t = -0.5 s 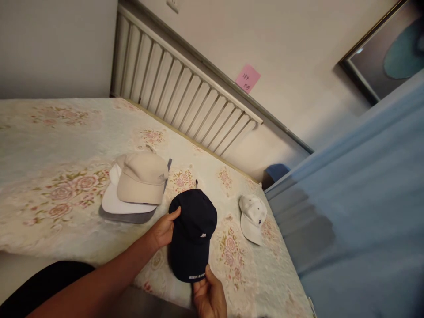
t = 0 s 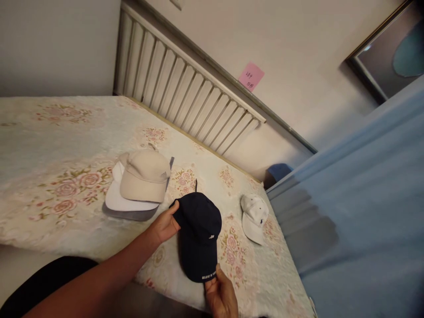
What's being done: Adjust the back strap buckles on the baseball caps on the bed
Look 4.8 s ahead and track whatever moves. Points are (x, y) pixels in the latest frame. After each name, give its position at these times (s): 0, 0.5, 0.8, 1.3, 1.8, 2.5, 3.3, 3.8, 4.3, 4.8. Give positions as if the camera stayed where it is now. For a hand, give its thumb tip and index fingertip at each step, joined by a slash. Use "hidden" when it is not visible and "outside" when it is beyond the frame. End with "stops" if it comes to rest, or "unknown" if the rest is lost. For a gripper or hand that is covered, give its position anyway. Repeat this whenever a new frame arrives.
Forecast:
black baseball cap: (198, 233) (209, 236) (212, 242) (209, 242) (208, 246) (210, 253) (200, 259) stops
left hand: (181, 202)/(189, 201) (186, 209)/(188, 206) (190, 216)/(193, 212) (188, 213)/(187, 213) (189, 220)/(188, 220) (190, 221)/(191, 218) (188, 213)/(187, 214) (188, 212)/(191, 208) (189, 212)/(190, 212) (189, 212)/(194, 212)
right hand: (217, 264)/(214, 264) (231, 260)/(228, 257) (234, 263)/(232, 262) (241, 249)/(242, 246) (204, 201)/(202, 200) (201, 218)/(204, 218) (202, 212)/(208, 212) (186, 213)/(190, 212) stops

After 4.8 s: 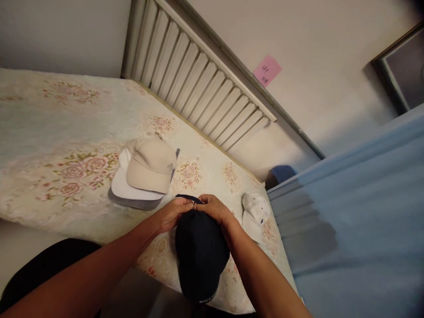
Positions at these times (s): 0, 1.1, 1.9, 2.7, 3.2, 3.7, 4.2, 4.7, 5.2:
black baseball cap: (201, 252) (216, 262) (248, 279) (260, 301) (261, 297) outside outside outside outside
left hand: (195, 205)/(200, 206) (209, 213)/(207, 212) (259, 234)/(248, 227) (265, 248)/(257, 235) (257, 236)/(246, 222) (256, 250)/(250, 239) (253, 251)/(249, 240) (252, 249)/(247, 239) (255, 252)/(250, 243)
right hand: (192, 207)/(197, 208) (222, 219)/(221, 212) (265, 241)/(263, 242) (290, 245)/(279, 246) (317, 245)/(298, 242) (295, 261)/(282, 262) (276, 271)/(273, 276) (272, 269)/(270, 272) (271, 269)/(270, 272)

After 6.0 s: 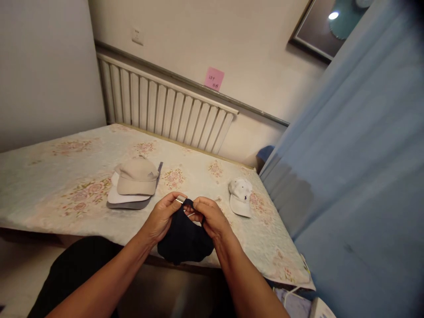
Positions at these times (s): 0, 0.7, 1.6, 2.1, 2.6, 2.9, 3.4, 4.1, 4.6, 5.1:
black baseball cap: (184, 238) (184, 239) (185, 241) (185, 241) (191, 241) (190, 242) (191, 241) (192, 242) (190, 243) (189, 245)
left hand: (184, 201)/(185, 198) (184, 201)/(186, 199) (189, 205)/(189, 204) (191, 209)/(187, 206) (187, 198)/(191, 209) (197, 204)/(191, 212) (193, 209)/(188, 215) (191, 215)/(183, 218) stops
right hand: (192, 203)/(192, 209) (189, 205)/(191, 211) (192, 210)/(192, 207) (189, 213)/(190, 203) (194, 214)/(193, 209) (196, 215)/(196, 209) (199, 217)/(197, 211) (200, 217)/(199, 211) (201, 221)/(200, 212) (199, 218)/(201, 224)

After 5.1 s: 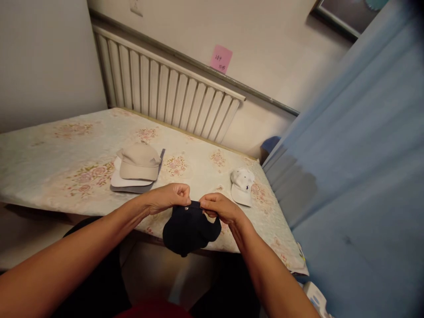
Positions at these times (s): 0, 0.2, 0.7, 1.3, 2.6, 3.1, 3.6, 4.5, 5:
black baseball cap: (189, 229) (189, 229) (191, 228) (191, 230) (189, 229) (203, 191) (207, 200) (199, 205) (204, 199)
left hand: (193, 203)/(185, 201) (193, 203)/(186, 200) (194, 202)/(193, 200) (198, 206)/(195, 208) (198, 204)/(201, 198) (195, 172)/(194, 173) (195, 199)/(193, 198) (188, 205)/(186, 203) (189, 197)/(191, 195)
right hand: (199, 204)/(202, 210) (200, 203)/(203, 209) (202, 202)/(207, 207) (200, 209)/(198, 201) (201, 209)/(200, 208) (225, 173)/(225, 175) (201, 193)/(205, 191) (203, 191)/(199, 192) (196, 193)/(200, 196)

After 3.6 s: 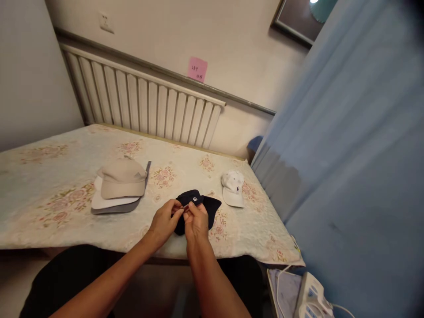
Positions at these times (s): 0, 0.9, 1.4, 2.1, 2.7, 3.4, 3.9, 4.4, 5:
black baseball cap: (196, 209) (189, 216) (193, 209) (187, 211) stops
left hand: (183, 210)/(182, 209) (177, 218)/(174, 216) (177, 210)/(179, 206) (167, 213)/(165, 215) (169, 210)/(164, 213) (164, 208)/(164, 211) (169, 210)/(165, 216) stops
right hand: (189, 203)/(193, 200) (192, 201)/(188, 202) (184, 204)/(189, 207) (172, 212)/(178, 212) (170, 216)/(171, 209) (170, 211)/(168, 209) (173, 211)/(175, 207) stops

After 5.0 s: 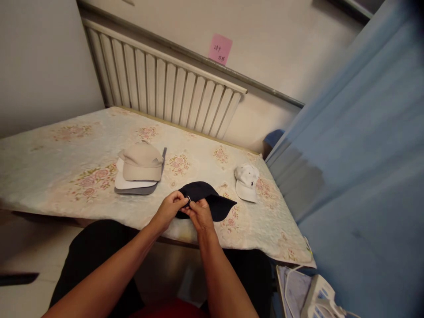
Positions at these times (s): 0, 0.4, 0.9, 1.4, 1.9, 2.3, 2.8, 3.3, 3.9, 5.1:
black baseball cap: (203, 201) (204, 201) (203, 201) (203, 200) (203, 200) (203, 199) (199, 197) (200, 192) (211, 200) (215, 202)
left hand: (189, 199)/(184, 202) (189, 196)/(183, 201) (187, 199)/(184, 202) (183, 204)/(184, 201) (185, 204)/(185, 202) (183, 205)/(185, 204) (190, 206)/(177, 192) (184, 189)/(183, 176) (191, 191)/(194, 176) (196, 195)/(200, 181)
right hand: (190, 201)/(192, 197) (189, 201)/(192, 196) (190, 202)/(193, 198) (190, 200)/(192, 196) (191, 195)/(192, 199) (189, 195)/(193, 201) (203, 181)/(208, 190) (217, 184)/(222, 183) (231, 186)/(229, 184) (241, 188)/(232, 181)

